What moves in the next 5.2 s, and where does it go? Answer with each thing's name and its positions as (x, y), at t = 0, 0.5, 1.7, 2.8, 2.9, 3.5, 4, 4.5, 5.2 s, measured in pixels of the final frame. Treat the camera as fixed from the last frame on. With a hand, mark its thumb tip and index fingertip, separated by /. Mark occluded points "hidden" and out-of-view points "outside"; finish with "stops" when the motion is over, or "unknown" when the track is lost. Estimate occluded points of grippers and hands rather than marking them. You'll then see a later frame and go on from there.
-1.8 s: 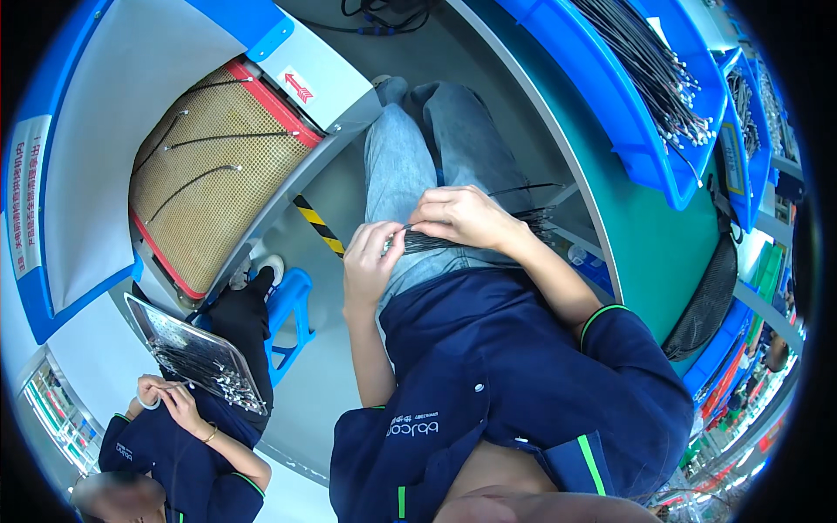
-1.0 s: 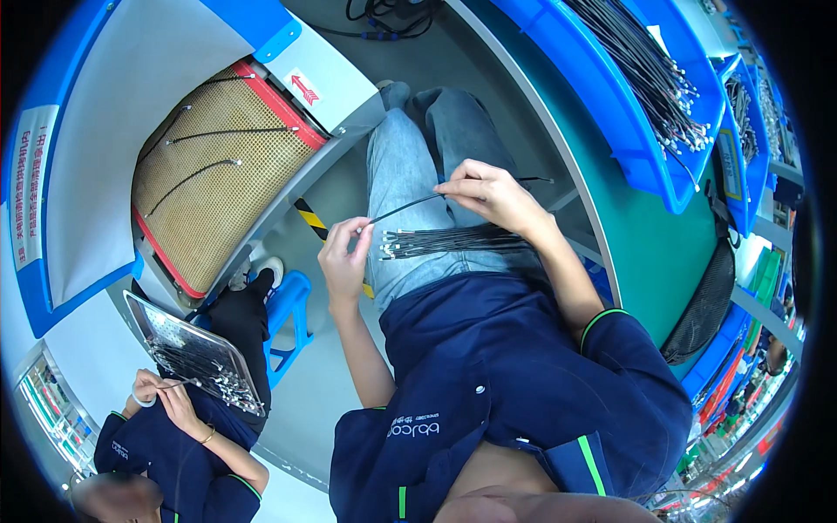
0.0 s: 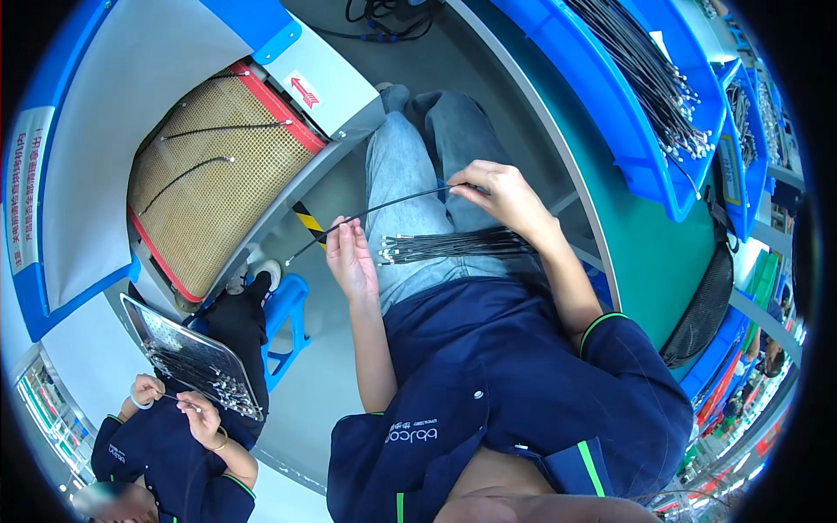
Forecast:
black cable with metal terminals: (385, 204) (381, 208) (376, 215) (347, 207) (339, 198) (197, 165) (201, 159) (223, 139) (223, 139)
left hand: (341, 230)/(338, 217) (333, 233)/(332, 223) (338, 232)/(338, 221) (354, 206)/(352, 194) (361, 204)/(356, 190) (439, 244)/(441, 229) (439, 240)/(443, 227) (431, 239)/(428, 231) (411, 231)/(410, 222)
right hand: (457, 193)/(455, 183) (451, 195)/(451, 188) (455, 200)/(458, 194) (434, 191)/(436, 182) (422, 186)/(424, 177) (279, 146)/(284, 138) (273, 149)/(277, 139) (456, 231)/(457, 222) (433, 230)/(427, 219)

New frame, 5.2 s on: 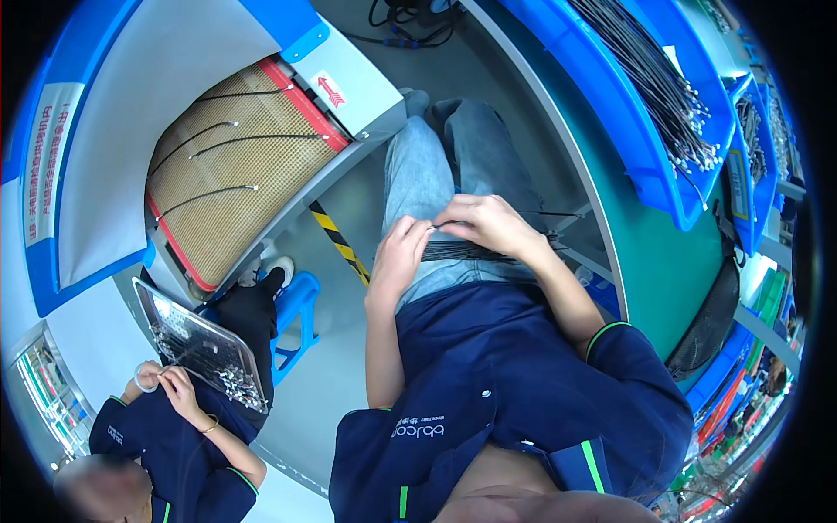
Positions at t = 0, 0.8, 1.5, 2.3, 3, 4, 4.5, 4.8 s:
black cable with metal terminals: (489, 217) (482, 212) (478, 206) (460, 201) (412, 201) (407, 207) stops
left hand: (427, 233)/(427, 224) (423, 232)/(421, 223) (419, 231)/(419, 225) (421, 217)/(413, 199) (354, 224)/(355, 212) (346, 227)/(348, 217) (351, 224)/(352, 214) (357, 219)/(358, 209)
right hand: (449, 232)/(443, 221) (440, 230)/(434, 223) (450, 224)/(443, 215) (443, 211)/(443, 200) (487, 193)/(489, 185) (482, 200)/(487, 194) (489, 204)/(493, 189) (474, 196)/(475, 184)

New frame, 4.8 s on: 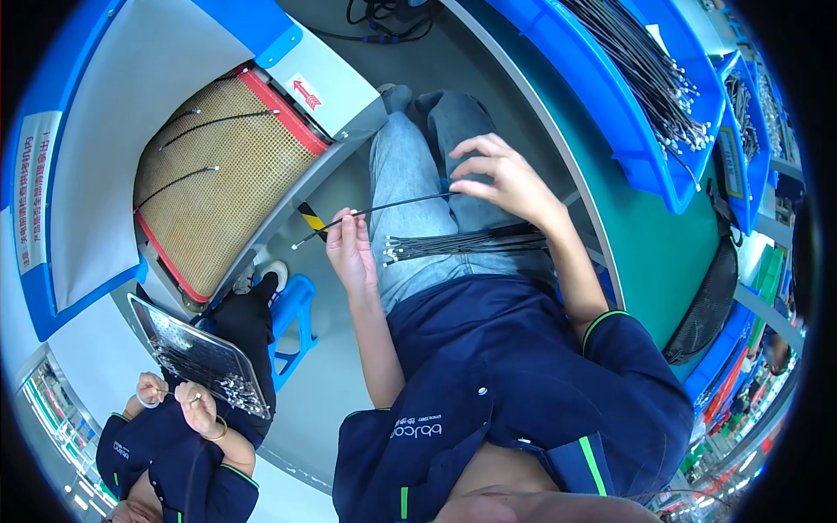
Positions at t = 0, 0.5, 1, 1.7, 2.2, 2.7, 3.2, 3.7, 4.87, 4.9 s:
black cable with metal terminals: (390, 204) (361, 200) (228, 164) (206, 144) (221, 127) stops
black cable with metal terminals: hidden hidden hidden hidden hidden hidden (466, 210) (469, 201) (449, 207) (449, 204)
left hand: (344, 220)/(344, 209) (355, 211)/(353, 197) (420, 227)/(417, 215) (434, 240)/(431, 225) (418, 242)/(416, 227) (405, 246)/(402, 229) (404, 241)/(403, 233) (400, 236)/(401, 226) (387, 235)/(384, 227) (383, 235)/(380, 227)
right hand: (460, 190)/(460, 177) (445, 197)/(447, 186) (313, 151)/(325, 142) (271, 141)/(276, 134) (392, 188)/(392, 179) (467, 234)/(468, 229) (433, 234)/(427, 222) (433, 225)/(429, 218) (432, 221)/(421, 214) (437, 217)/(426, 209)

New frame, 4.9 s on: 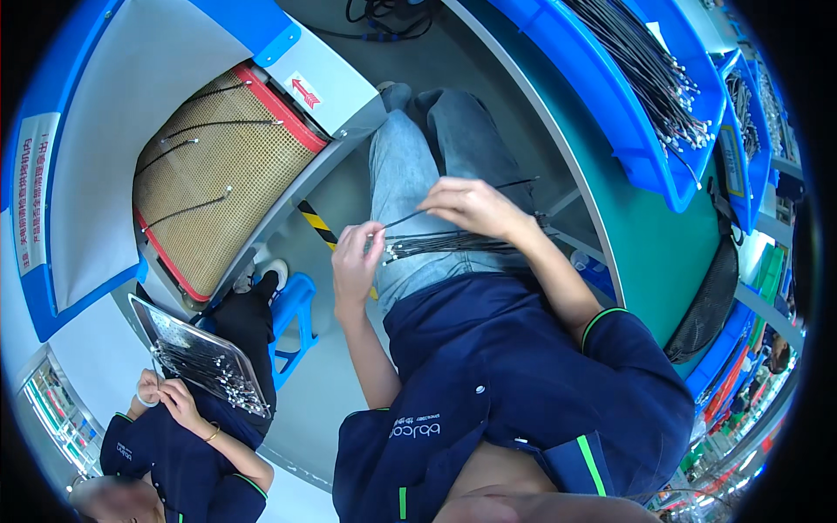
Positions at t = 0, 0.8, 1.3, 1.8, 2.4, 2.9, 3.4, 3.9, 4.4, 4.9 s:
black cable with metal terminals: (447, 203) (428, 201) (391, 202) (388, 204) (388, 205) (384, 200) (370, 174) (265, 141) (221, 138) (223, 142)
left hand: (382, 234)/(379, 226) (396, 213)/(394, 202) (345, 226)/(346, 215) (340, 227)/(341, 218) (342, 226)/(343, 215) (350, 215)/(349, 204) (369, 200)/(366, 186) (426, 225)/(424, 212) (432, 232)/(430, 219) (400, 221)/(400, 208)
right hand: (436, 215)/(424, 208) (422, 211)/(419, 202) (460, 186)/(458, 178) (457, 192)/(461, 185) (463, 195)/(464, 185) (436, 194)/(440, 181) (432, 180)/(439, 171) (330, 138)/(336, 127) (263, 134)/(269, 126) (275, 141)/(283, 131)

